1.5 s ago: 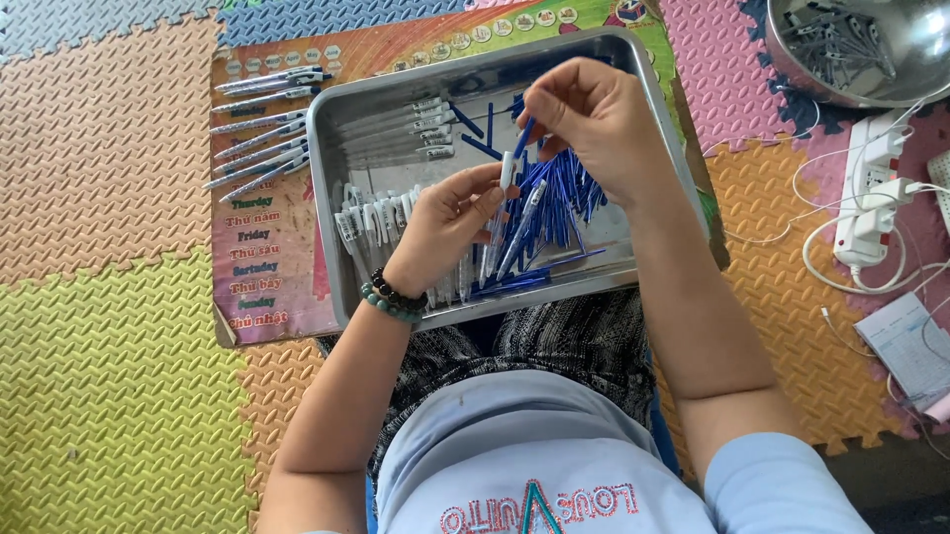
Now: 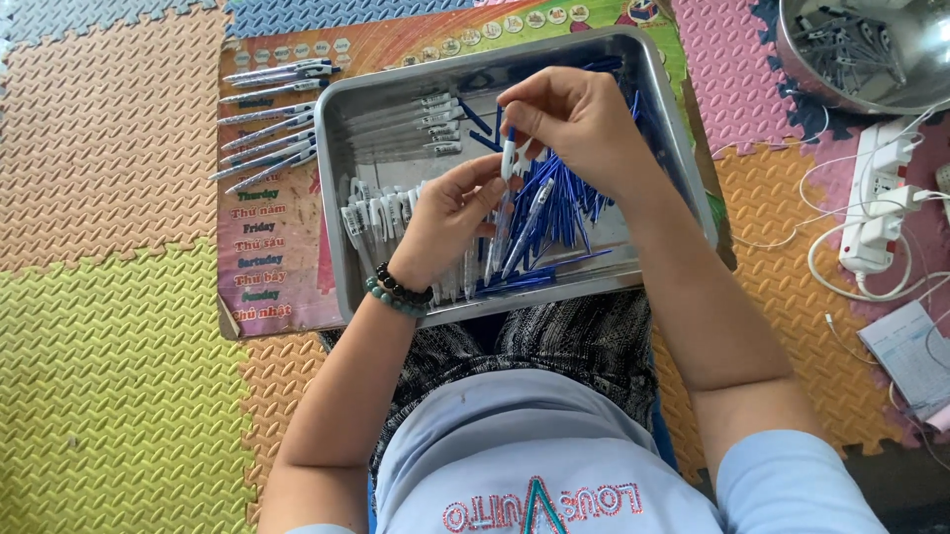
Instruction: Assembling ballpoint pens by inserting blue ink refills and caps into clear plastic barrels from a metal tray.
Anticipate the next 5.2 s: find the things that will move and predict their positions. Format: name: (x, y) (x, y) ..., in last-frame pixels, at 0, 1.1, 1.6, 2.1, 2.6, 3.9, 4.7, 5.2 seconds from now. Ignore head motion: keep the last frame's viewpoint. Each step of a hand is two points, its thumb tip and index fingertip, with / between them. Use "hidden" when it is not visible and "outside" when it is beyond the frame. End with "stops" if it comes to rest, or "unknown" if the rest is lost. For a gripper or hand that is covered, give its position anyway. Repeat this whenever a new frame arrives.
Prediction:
clear pen barrel with white clip: (502, 205) (497, 205) (457, 167) (282, 180) (273, 188) stops
clear pen barrel with white clip: (528, 227) (528, 227) (528, 227) (528, 227) (528, 227) (487, 186) (497, 197) (504, 200)
left hand: (502, 187)/(511, 160) (494, 185)/(509, 159) (452, 173)/(457, 125) (291, 197)/(304, 171) (479, 217)/(487, 212) (492, 196)/(490, 175) (503, 204)/(499, 172) (507, 207)/(505, 172)
right hand: (506, 111)/(499, 109) (504, 130)/(501, 140) (516, 117)/(501, 98) (535, 140)/(532, 135) (573, 155)/(581, 157) (547, 121)/(547, 121) (545, 139)/(541, 131) (512, 121)/(521, 112)

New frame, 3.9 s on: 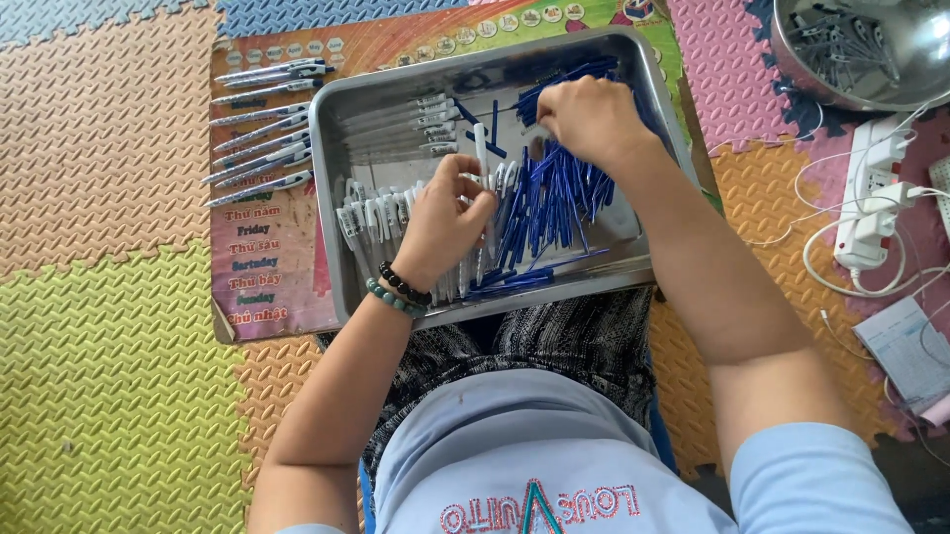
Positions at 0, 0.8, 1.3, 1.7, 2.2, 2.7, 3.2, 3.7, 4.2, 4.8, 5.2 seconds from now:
clear pen barrel with white clip: (482, 185) (493, 197) (499, 199) (499, 199) (492, 194) (496, 196) (503, 204) (509, 209) (509, 204) (508, 200) (469, 157)
long blue ink refill: hidden hidden hidden hidden hidden hidden (568, 91) (557, 90) (538, 103) hidden hidden
pile of blue ink refills: (557, 196) (557, 196) (557, 196) (557, 196) (557, 196) (557, 196) (557, 196) (557, 196) (557, 196) (557, 196) (577, 160)
left hand: (488, 195)/(486, 174) (498, 203)/(494, 170) (502, 206)/(500, 171) (503, 204)/(500, 168) (493, 207)/(490, 154) (496, 210)/(495, 159) (503, 217)/(510, 180) (506, 221)/(516, 181) (507, 219)/(513, 177) (508, 214)/(513, 174) (470, 177)/(460, 123)
right hand: (542, 119)/(542, 119) (540, 137)/(536, 129) (507, 120)/(515, 110) (505, 133)/(505, 127) (559, 160)/(569, 165) (553, 187)/(562, 187) (571, 91)/(568, 81) (562, 82)/(569, 64) (529, 116)/(547, 62) (523, 132)/(523, 123) (508, 233)/(517, 223)

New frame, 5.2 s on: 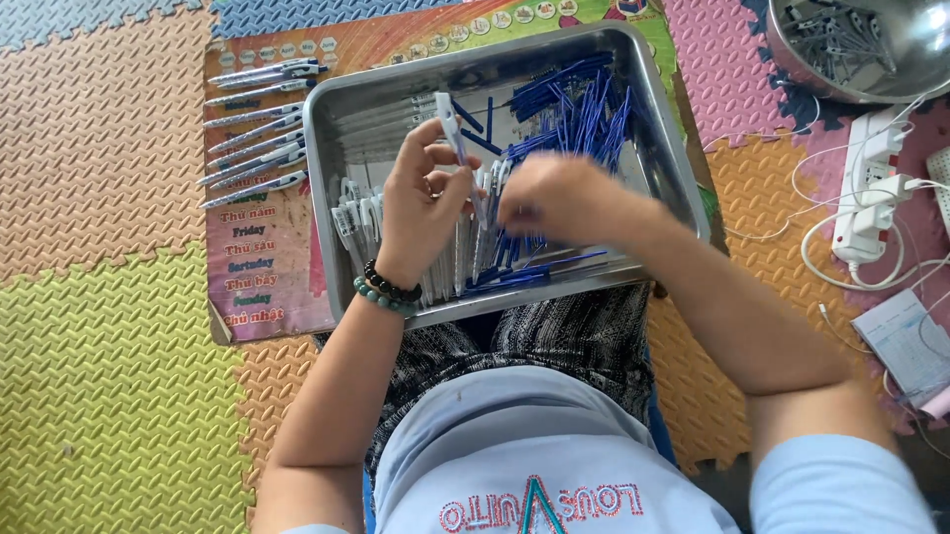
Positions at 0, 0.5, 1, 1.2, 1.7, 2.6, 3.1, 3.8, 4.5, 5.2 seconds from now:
clear pen barrel with white clip: (460, 154) (462, 156) (462, 159) (460, 160) (463, 160) (460, 159) (454, 153) (468, 168) (467, 172) (474, 181)
pile of blue ink refills: (567, 156) (566, 147) (582, 130) (582, 130) (582, 130) (554, 107) (560, 124) stops
bunch of clear pen barrels: hidden hidden hidden hidden hidden (494, 213) (493, 227) (539, 209) stops
left hand: (463, 175)/(451, 121) (466, 177)/(451, 123) (464, 177)/(450, 126) (461, 177)/(446, 124) (463, 178)/(451, 125) (464, 172)/(449, 133) (453, 172)/(439, 123) (472, 175)/(460, 142) (467, 172)/(458, 139) (479, 172)/(475, 141)
right hand: (502, 230)/(511, 221) (557, 228)/(551, 214) (492, 198)/(496, 202) (473, 203)/(478, 207) (504, 268)/(483, 243) (607, 163)/(569, 149) (474, 248)/(475, 226) (573, 81)/(568, 74) (527, 132)/(545, 116) (501, 110)/(493, 95)

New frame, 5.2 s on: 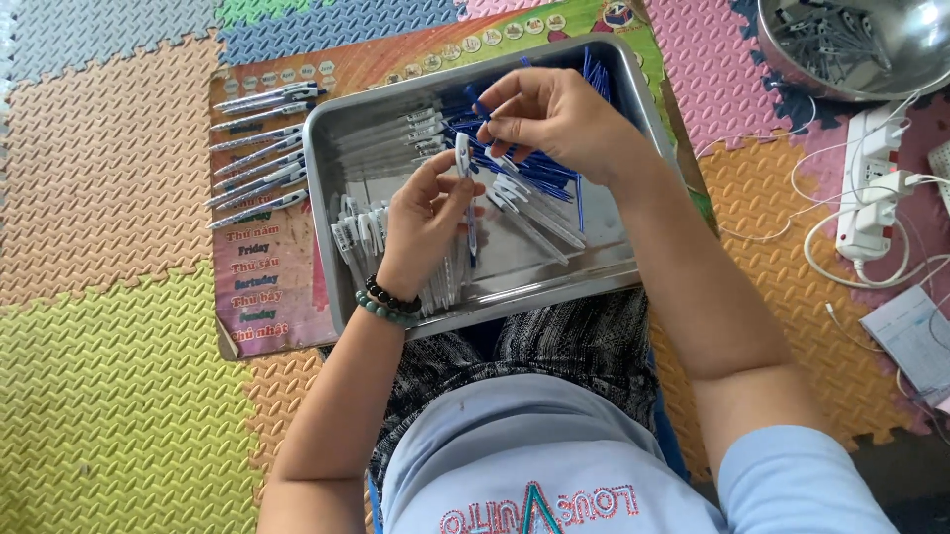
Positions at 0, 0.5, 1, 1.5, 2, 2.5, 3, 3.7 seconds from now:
clear pen barrel with white clip: (468, 194) (444, 185) (476, 202) (478, 200) (475, 201) (476, 203) (449, 183) (258, 187)
short blue pen plunger: (479, 105) (482, 124) (490, 120) (487, 125) hidden hidden hidden hidden
left hand: (471, 185)/(467, 155) (454, 178)/(458, 149) (488, 192)/(486, 163) (487, 193)/(489, 163) (480, 194)/(483, 161) (481, 196)/(484, 165) (455, 190)/(457, 152) (260, 215)/(282, 190)
right hand: (488, 125)/(481, 112) (494, 115)/(489, 116) (484, 118)/(485, 101) (478, 132)/(480, 120) (481, 134)/(479, 139) (484, 139)/(476, 145) (486, 127)/(469, 111) (528, 136)/(527, 129)

